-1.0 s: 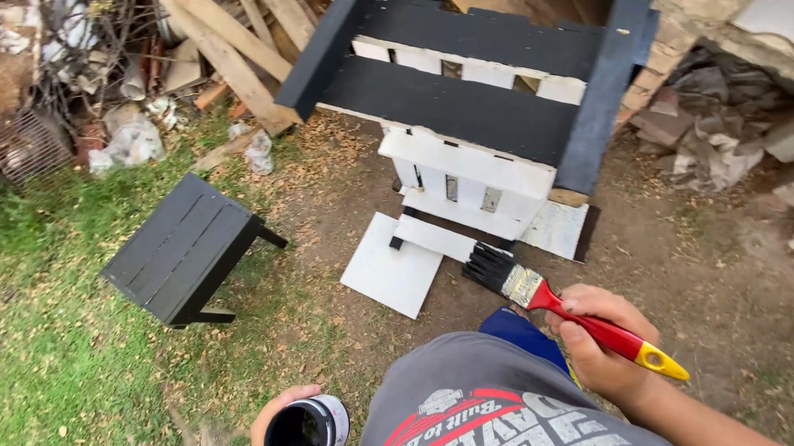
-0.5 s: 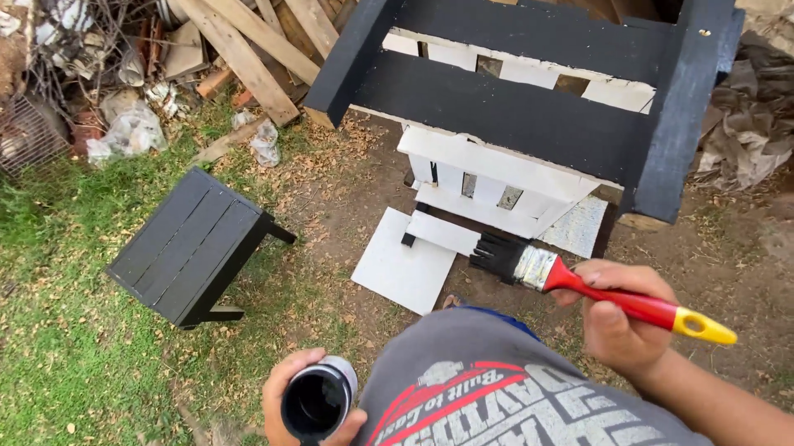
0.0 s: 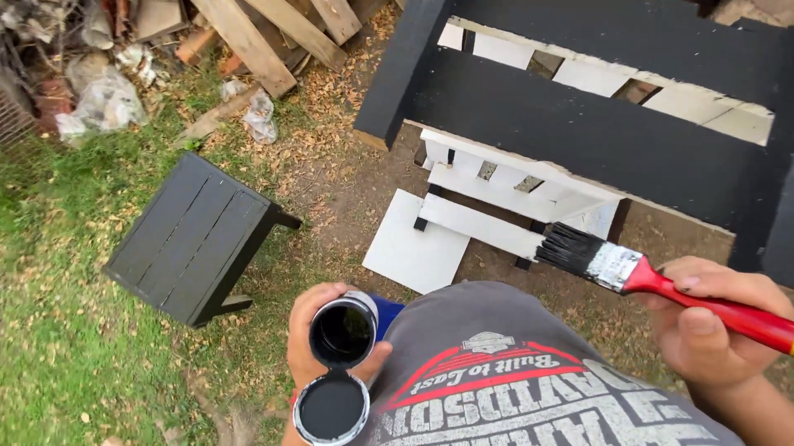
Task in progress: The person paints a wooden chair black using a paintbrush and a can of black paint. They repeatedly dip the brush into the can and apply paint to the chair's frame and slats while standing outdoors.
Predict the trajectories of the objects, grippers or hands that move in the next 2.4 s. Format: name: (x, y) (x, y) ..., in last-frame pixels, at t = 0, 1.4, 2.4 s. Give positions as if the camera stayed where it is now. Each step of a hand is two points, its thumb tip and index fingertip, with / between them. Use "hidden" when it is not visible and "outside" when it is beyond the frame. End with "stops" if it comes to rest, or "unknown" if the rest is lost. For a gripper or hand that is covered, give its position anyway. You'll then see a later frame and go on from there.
red-handled paintbrush: (670, 285) (551, 331) (608, 221)
small can of black paint with hinged lid: (342, 334) (271, 166) (365, 57)
left hand: (384, 343)/(337, 292) (277, 202)/(301, 127) (386, 94)/(388, 13)
right hand: (692, 307)/(686, 284) (555, 394)/(587, 367) (637, 210)/(617, 228)

